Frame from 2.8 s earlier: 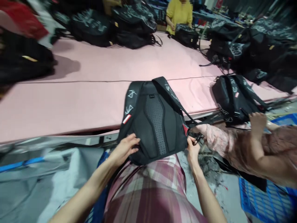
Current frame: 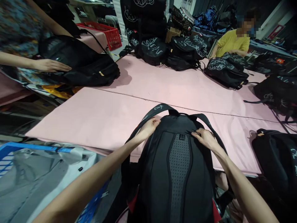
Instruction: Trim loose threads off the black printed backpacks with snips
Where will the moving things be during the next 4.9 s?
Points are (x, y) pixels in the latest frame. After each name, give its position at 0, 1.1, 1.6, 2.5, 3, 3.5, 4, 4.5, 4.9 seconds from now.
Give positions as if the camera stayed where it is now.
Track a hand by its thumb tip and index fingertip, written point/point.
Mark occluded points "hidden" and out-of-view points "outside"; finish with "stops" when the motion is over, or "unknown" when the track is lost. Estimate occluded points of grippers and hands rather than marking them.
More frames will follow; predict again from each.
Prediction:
black printed backpack: (176, 168) (176, 177) (175, 179) (173, 181) (172, 179) stops
small black thread snips: (195, 133) (189, 178) (191, 146) (189, 152) (189, 153) (189, 152) (185, 151) (184, 151) (183, 142)
left hand: (161, 121)/(163, 123) (176, 151)/(176, 153) (178, 155)/(182, 154) (174, 154)/(179, 154) (180, 154)/(181, 156) (175, 150)/(178, 153) (166, 160)/(171, 160) stops
right hand: (192, 132)/(194, 135) (190, 169)/(187, 167) (193, 149)/(193, 145) (189, 153)/(190, 154) (189, 155)/(189, 155) (190, 154)/(190, 154) (184, 153)/(184, 153) (182, 154)/(181, 154) (181, 145)/(181, 146)

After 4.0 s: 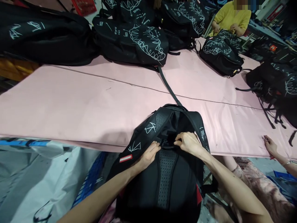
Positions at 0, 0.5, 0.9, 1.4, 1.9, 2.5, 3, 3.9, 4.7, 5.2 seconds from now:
black printed backpack: (162, 168) (162, 167) (162, 168) (164, 171) (166, 172) (166, 169) (166, 168) (169, 168) (170, 170) (167, 171)
small black thread snips: (177, 141) (175, 141) (175, 131) (179, 134) (184, 136) (182, 140) (179, 140) (183, 150) (186, 131) (244, 197)
left hand: (157, 150)/(162, 150) (156, 149)/(162, 150) (157, 149)/(161, 149) (169, 142)/(168, 144) (166, 132)/(167, 136) (169, 140)/(168, 142) (169, 138)/(167, 140) (176, 131)/(177, 131) (153, 169)/(154, 169) unknown
right hand: (176, 143)/(176, 142) (174, 144)/(173, 144) (173, 135)/(173, 135) (177, 136)/(176, 135) (182, 139)/(182, 138) (180, 142)/(180, 142) (177, 142)/(177, 143) (183, 152)/(182, 147) (183, 136)/(184, 133) (231, 192)/(223, 181)

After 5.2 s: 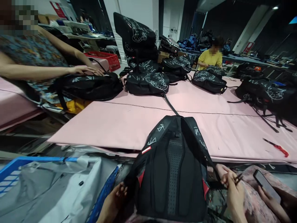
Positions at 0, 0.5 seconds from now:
black printed backpack: (173, 167) (173, 157)
right hand: (226, 176)/(221, 171) (227, 169)/(221, 157)

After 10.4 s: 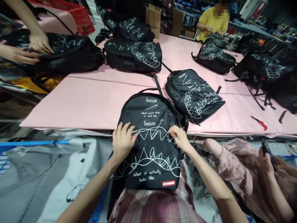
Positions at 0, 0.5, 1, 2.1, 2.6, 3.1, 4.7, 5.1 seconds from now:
black printed backpack: (194, 95) (194, 95) (198, 87) stops
black printed backpack: (148, 142) (152, 138) (151, 140) hidden hidden (158, 149) (156, 145) (155, 146)
small black thread snips: (170, 133) (189, 122) (193, 118) (191, 124) (191, 124) (191, 124) (190, 139) (191, 140)
left hand: (137, 133)/(135, 126) (169, 130)/(167, 123) (167, 135)/(167, 125) unknown
right hand: (172, 134)/(167, 135) (192, 122)/(188, 120) (197, 117)/(196, 115) unknown

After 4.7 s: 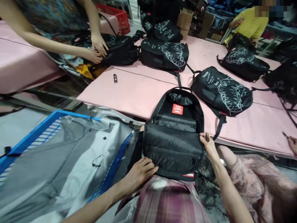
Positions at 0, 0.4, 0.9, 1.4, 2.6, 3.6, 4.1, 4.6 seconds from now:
small black thread snips: (207, 137) (208, 138) (212, 155) (209, 154) (205, 153) hidden hidden hidden
left hand: (153, 172)/(159, 168) (154, 171)/(159, 169) (195, 165)/(200, 163) (139, 144)/(142, 145) (168, 162)/(171, 143) (181, 132)/(184, 134) (158, 119)/(160, 113) (160, 128)/(164, 124)
right hand: (200, 136)/(200, 135) (200, 137)/(200, 135) (203, 150)/(204, 144) (201, 149)/(203, 143) (200, 151)/(200, 144) (198, 126)/(194, 124) (179, 121)/(179, 122) (180, 121)/(180, 123)

